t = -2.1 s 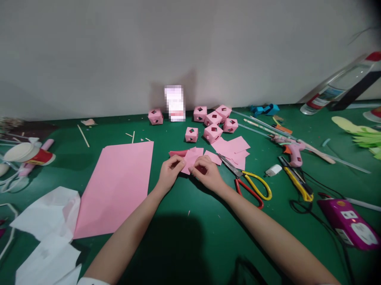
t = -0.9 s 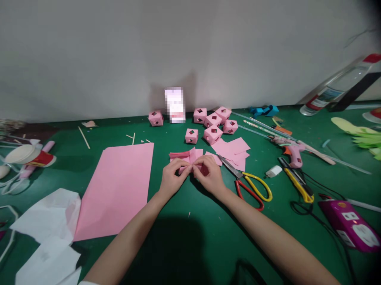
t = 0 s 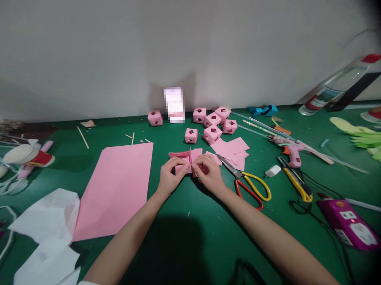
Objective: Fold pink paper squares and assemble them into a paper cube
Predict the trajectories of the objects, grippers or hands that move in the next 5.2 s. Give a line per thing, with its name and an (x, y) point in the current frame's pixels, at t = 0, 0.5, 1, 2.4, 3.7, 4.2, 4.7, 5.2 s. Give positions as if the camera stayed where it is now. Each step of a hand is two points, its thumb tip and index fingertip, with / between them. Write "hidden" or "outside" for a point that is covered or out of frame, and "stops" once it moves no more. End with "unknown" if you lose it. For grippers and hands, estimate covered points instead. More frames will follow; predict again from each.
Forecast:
pink paper piece: (190, 168) (190, 169) (196, 164) (198, 164) hidden hidden hidden hidden
creased pink paper piece: (179, 157) (179, 157) (179, 157) (182, 159) (180, 168) (181, 168) (183, 170) (185, 171)
left hand: (188, 166)/(188, 167) (187, 166)/(186, 168) (184, 164)/(183, 166) (182, 159)/(185, 158) (172, 155)/(174, 172) (171, 154)/(174, 172) (179, 160)/(175, 171) (180, 161)/(179, 172)
right hand: (193, 165)/(193, 168) (194, 166)/(192, 169) (207, 157)/(204, 160) (200, 163)/(195, 157) (185, 175)/(185, 163) stops

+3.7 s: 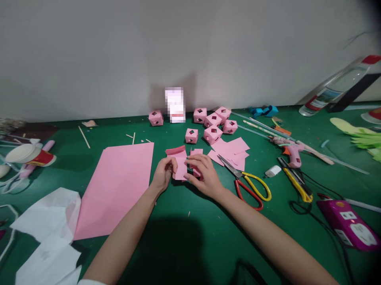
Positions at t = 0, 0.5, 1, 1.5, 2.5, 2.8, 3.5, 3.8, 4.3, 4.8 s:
creased pink paper piece: (180, 168) (182, 168) (184, 170) (186, 171) (193, 167) stops
left hand: (172, 155)/(175, 172) (172, 154)/(175, 172) (180, 160)/(175, 171) (181, 161)/(180, 172) (189, 166)/(188, 164) stops
right hand: (185, 175)/(185, 163) (184, 177)/(185, 163) (186, 174)/(184, 164) (185, 175)/(185, 164) (191, 168)/(190, 165) (193, 166)/(191, 166) (194, 164)/(194, 166) stops

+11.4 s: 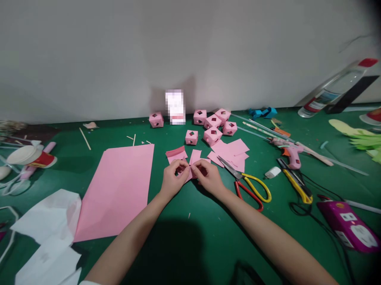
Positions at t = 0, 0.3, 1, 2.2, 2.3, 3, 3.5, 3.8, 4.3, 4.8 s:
creased pink paper piece: (190, 173) (192, 172) (201, 162) (200, 163) (200, 163) (199, 163) hidden hidden hidden hidden
folded pink paper square: (176, 154) (176, 154) (176, 154) (176, 154) (176, 154) (177, 152) (184, 148) (200, 159) (195, 162) (196, 160)
left hand: (189, 167)/(189, 169) (188, 169)/(188, 171) (181, 163)/(181, 166) (173, 158)/(176, 154) (173, 158)/(176, 153) (173, 154)/(173, 153) (176, 151)/(174, 152) (192, 161)/(190, 161) (198, 166)/(194, 156) (180, 156)/(183, 153)
right hand: (192, 167)/(192, 171) (197, 162)/(197, 166) (213, 154)/(210, 157) (210, 160)/(206, 154) (209, 160)/(206, 153) (208, 161)/(205, 154) (203, 160)/(203, 156) (198, 160)/(203, 164) (202, 162)/(203, 171) (201, 159)/(202, 152)

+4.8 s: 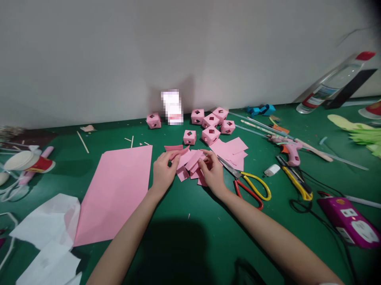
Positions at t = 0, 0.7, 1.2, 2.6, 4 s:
folded pink paper square: (184, 158) (175, 154) (172, 156) stops
left hand: (178, 157)/(181, 154) (165, 154)/(165, 147) (189, 166)/(190, 160) (188, 165)/(188, 170) (192, 167)/(189, 162)
right hand: (200, 159)/(200, 152) (200, 159)/(200, 151) (196, 164)/(198, 152) (192, 168)/(193, 166) (195, 161)/(195, 161)

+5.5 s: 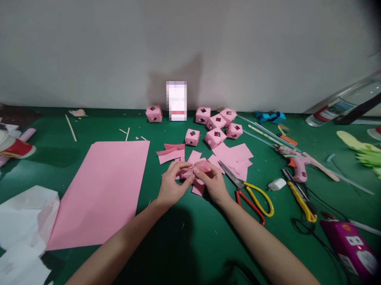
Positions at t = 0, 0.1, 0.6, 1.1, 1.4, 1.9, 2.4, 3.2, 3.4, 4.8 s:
folded pink paper square: (198, 169) (198, 168) (197, 170) (196, 171) (196, 171) (196, 170) (196, 171) (191, 168) (191, 167) (188, 164)
left hand: (193, 175)/(192, 166) (193, 176)/(193, 166) (193, 177)/(191, 163) (192, 177)/(191, 165) (192, 177)/(192, 166) (193, 177)/(193, 168) (194, 177)/(194, 171) (191, 172)/(186, 161) (192, 172)/(185, 159) (186, 166)/(176, 152)

